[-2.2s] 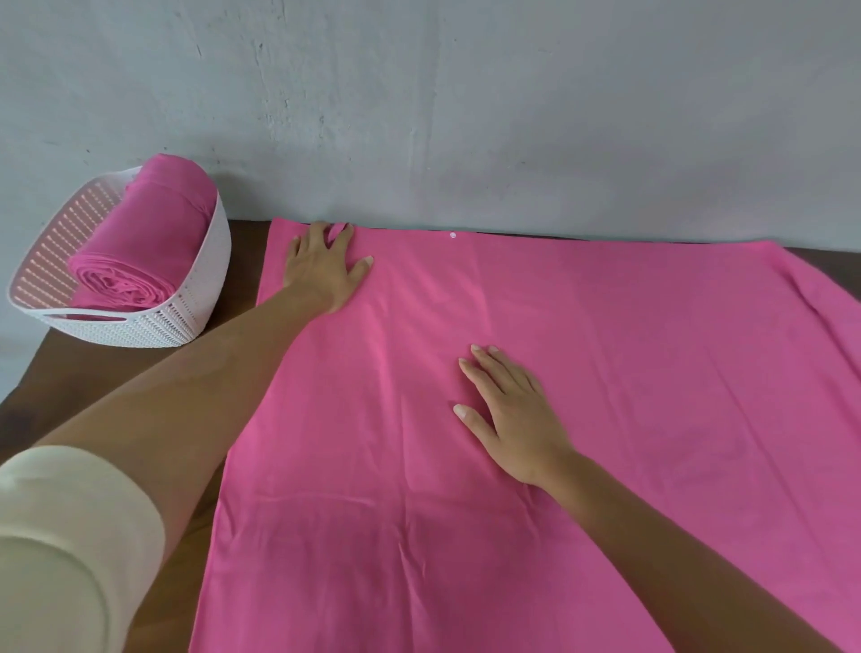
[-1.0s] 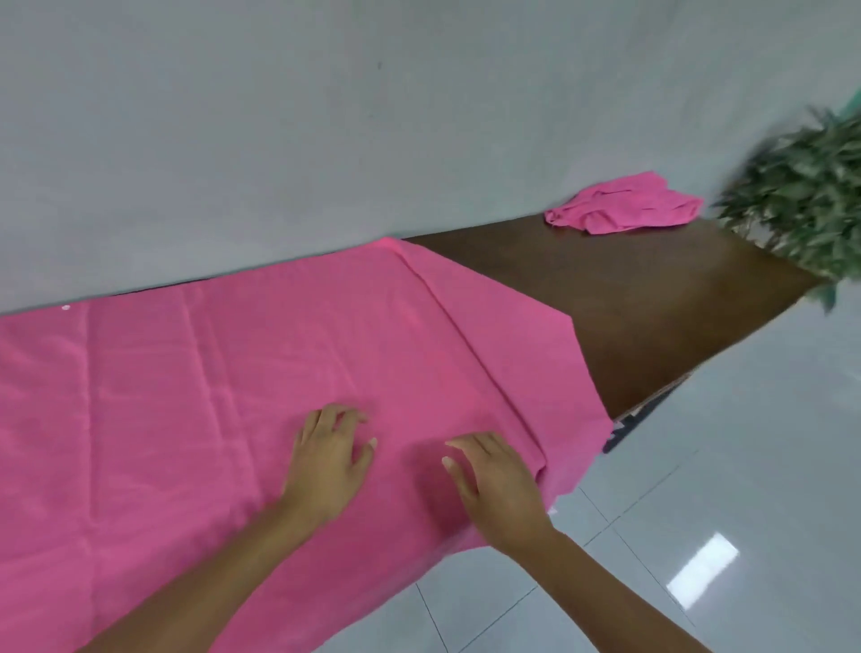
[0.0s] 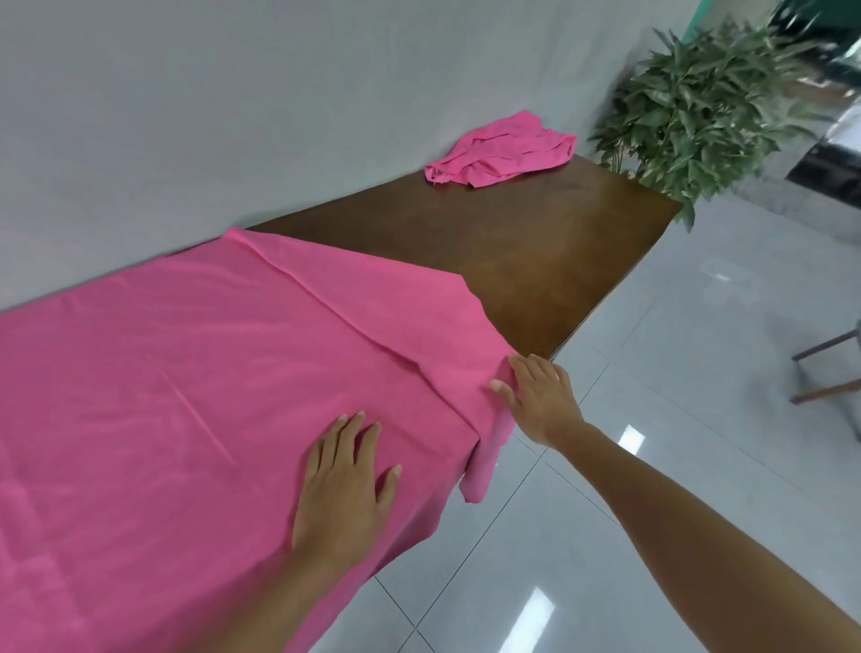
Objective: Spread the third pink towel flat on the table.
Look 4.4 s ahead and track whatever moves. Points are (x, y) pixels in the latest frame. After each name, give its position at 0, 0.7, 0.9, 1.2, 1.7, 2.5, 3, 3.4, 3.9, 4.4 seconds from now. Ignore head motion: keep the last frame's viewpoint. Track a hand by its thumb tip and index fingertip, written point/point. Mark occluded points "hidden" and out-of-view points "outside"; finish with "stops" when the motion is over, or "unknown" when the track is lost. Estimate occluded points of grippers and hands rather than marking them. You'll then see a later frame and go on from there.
large pink towel with white snaps: (202, 424) (246, 406) (246, 407) (252, 411) (304, 405) (276, 424) (248, 409) (248, 407) (304, 378) (309, 374)
left hand: (391, 466)/(372, 434) (401, 460)/(373, 441) (401, 460)/(374, 437) (403, 458)/(374, 436) (408, 456)/(375, 428) (370, 353)/(336, 353) (350, 322)/(300, 312) stops
right hand: (497, 378)/(515, 360) (496, 372)/(522, 368) (509, 368)/(532, 351) (533, 341)/(544, 321) (541, 304)/(541, 283) (501, 283)/(498, 277) (410, 244)/(402, 234) (419, 224)/(408, 225) (437, 275)/(429, 269) (429, 247)/(436, 246)

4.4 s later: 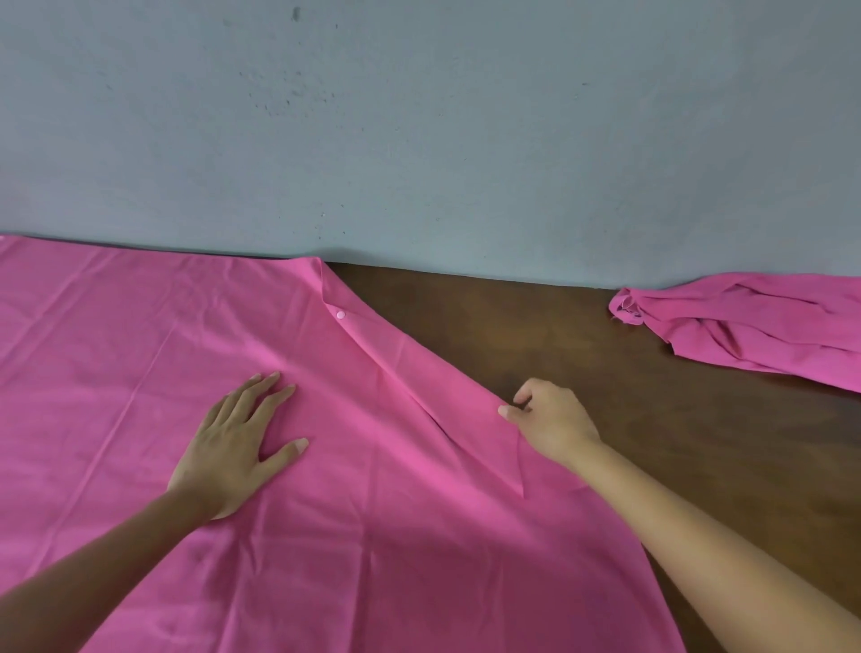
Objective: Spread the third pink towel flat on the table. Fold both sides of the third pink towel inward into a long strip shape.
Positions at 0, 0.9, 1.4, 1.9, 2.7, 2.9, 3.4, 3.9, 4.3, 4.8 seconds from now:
large pink towel with white snaps: (276, 444) (286, 429) (288, 435) (284, 432) (308, 437) (301, 436) (340, 419) (340, 419) (383, 474) (424, 481)
left hand: (300, 439)/(288, 387) (300, 439)/(289, 386) (301, 438)/(290, 385) (306, 427)/(294, 386) (368, 350)/(377, 311) (374, 353)/(378, 317) (469, 476)/(468, 450) (555, 526)/(555, 526) (606, 467)/(614, 461) (603, 434)/(601, 443)
right hand: (502, 405)/(516, 408) (562, 327)/(540, 290) (517, 341)/(532, 321) (521, 325)/(539, 306) (547, 484)/(572, 441) (559, 487)/(589, 449) outside/(661, 624) outside outside outside

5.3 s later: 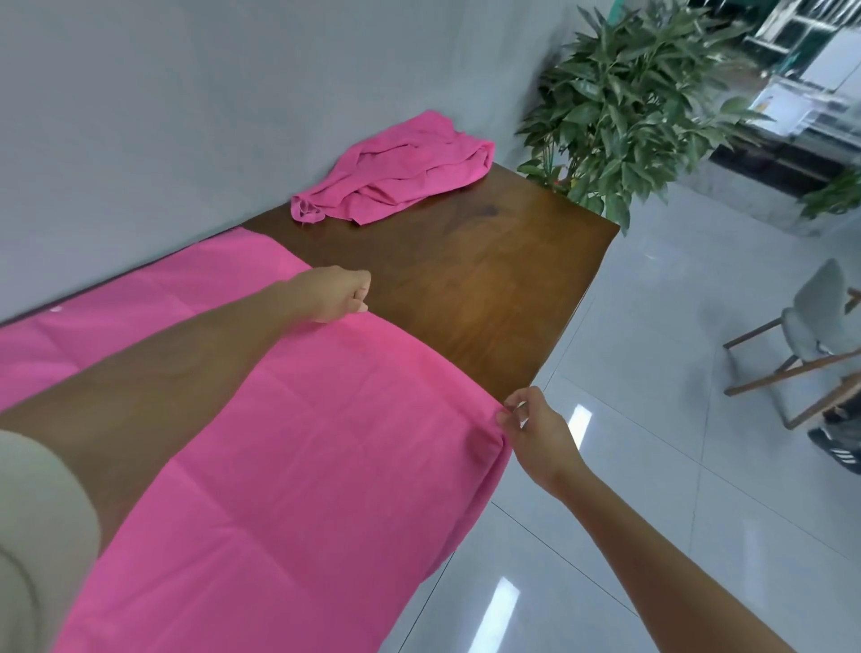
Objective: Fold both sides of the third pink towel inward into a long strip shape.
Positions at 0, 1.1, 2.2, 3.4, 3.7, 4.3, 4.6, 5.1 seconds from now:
large pink towel with white snaps: (249, 458) outside outside outside outside outside outside outside
left hand: (361, 305)/(348, 303) (120, 538)/(64, 550) outside unknown
right hand: (505, 410)/(509, 408) outside outside unknown

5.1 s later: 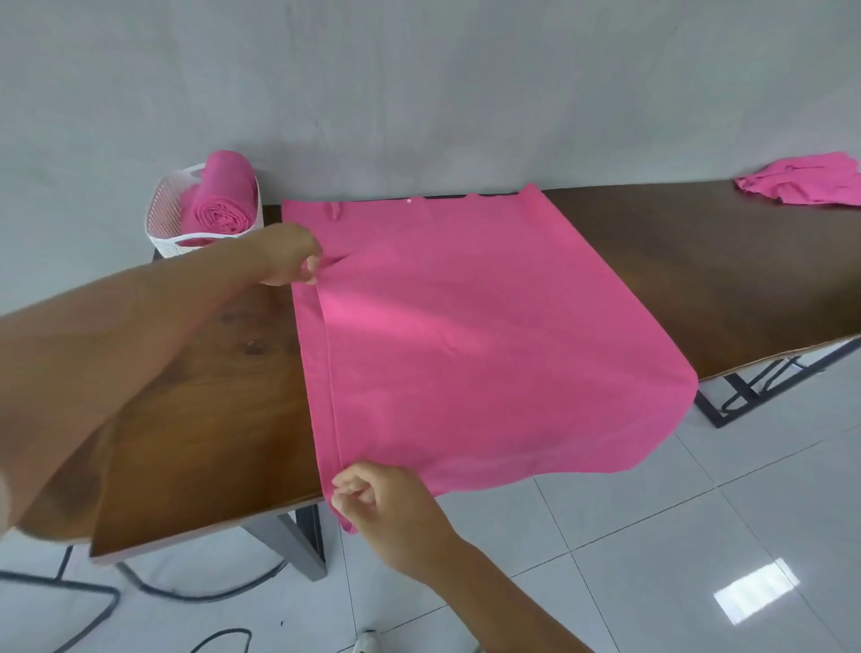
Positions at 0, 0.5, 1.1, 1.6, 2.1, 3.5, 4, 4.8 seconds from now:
large pink towel with white snaps: (471, 343) (475, 348) (466, 341) (466, 341) (449, 313) (447, 314) (426, 310) (410, 306)
left hand: (310, 282)/(307, 279) (324, 339)/(326, 341) (400, 360)/(389, 352) (409, 276)/(394, 264) (412, 258)/(397, 242) (379, 224)/(370, 228) (328, 220)/(317, 222) (313, 226)/(304, 231)
right hand: (337, 487)/(333, 478) (443, 424)/(431, 420) (540, 383)/(529, 381) (509, 305)/(501, 304) (470, 258)/(462, 255) (460, 240)/(452, 233) (413, 193)/(409, 187) (346, 210)/(337, 209)

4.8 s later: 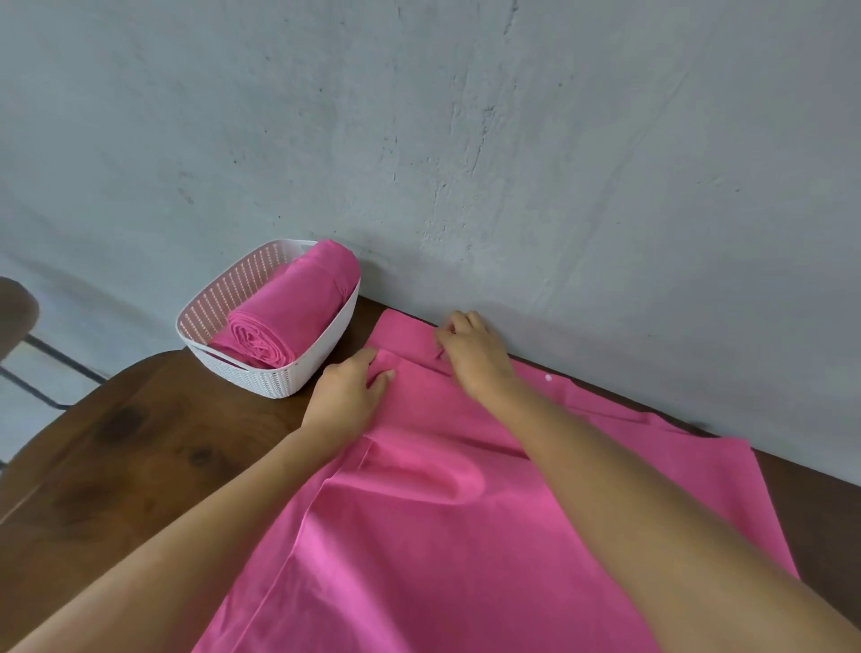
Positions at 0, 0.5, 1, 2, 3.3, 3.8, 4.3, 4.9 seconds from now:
large pink towel with white snaps: (464, 525) (461, 521) (458, 529) (487, 540) (479, 565) (494, 576) (494, 599) (489, 594)
left hand: (389, 372)/(367, 381) (397, 344)/(388, 355) (401, 360)/(385, 378) (380, 377)/(358, 401) stops
right hand: (452, 360)/(442, 353) (469, 352)/(466, 354) (500, 329)/(483, 312) (619, 446)/(632, 448) (611, 453)/(634, 451) (739, 509)/(697, 479) (841, 562)/(850, 611) (695, 508)/(699, 471)

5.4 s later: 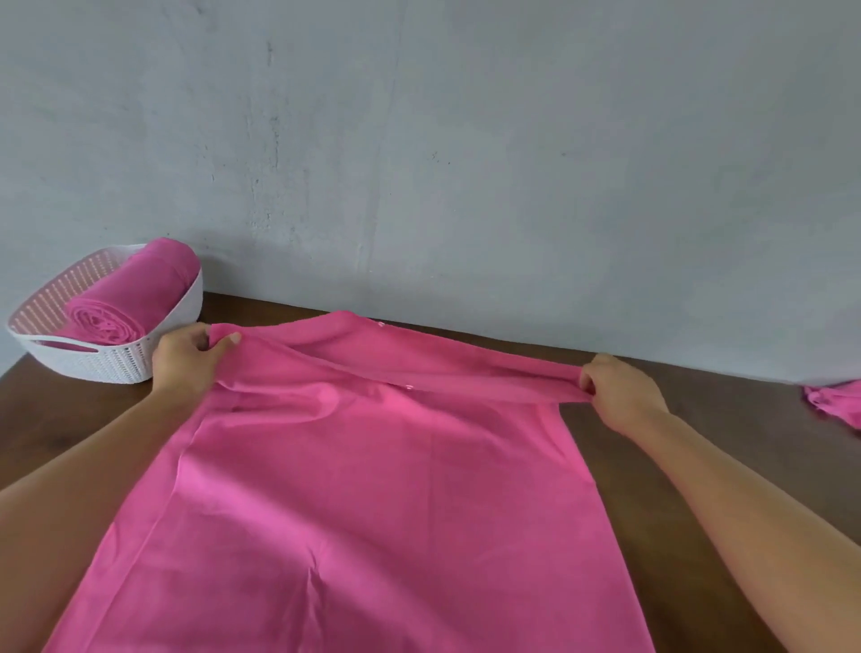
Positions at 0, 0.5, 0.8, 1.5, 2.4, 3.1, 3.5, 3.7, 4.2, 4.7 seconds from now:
large pink towel with white snaps: (377, 498) (396, 582) outside outside outside outside outside outside outside outside
left hand: (234, 335)/(211, 361) (184, 372)/(182, 380) (126, 503)/(134, 514) outside outside outside outside outside outside outside
right hand: (600, 393)/(587, 396) (689, 442)/(695, 449) (711, 528)/(742, 575) outside outside outside outside outside outside outside

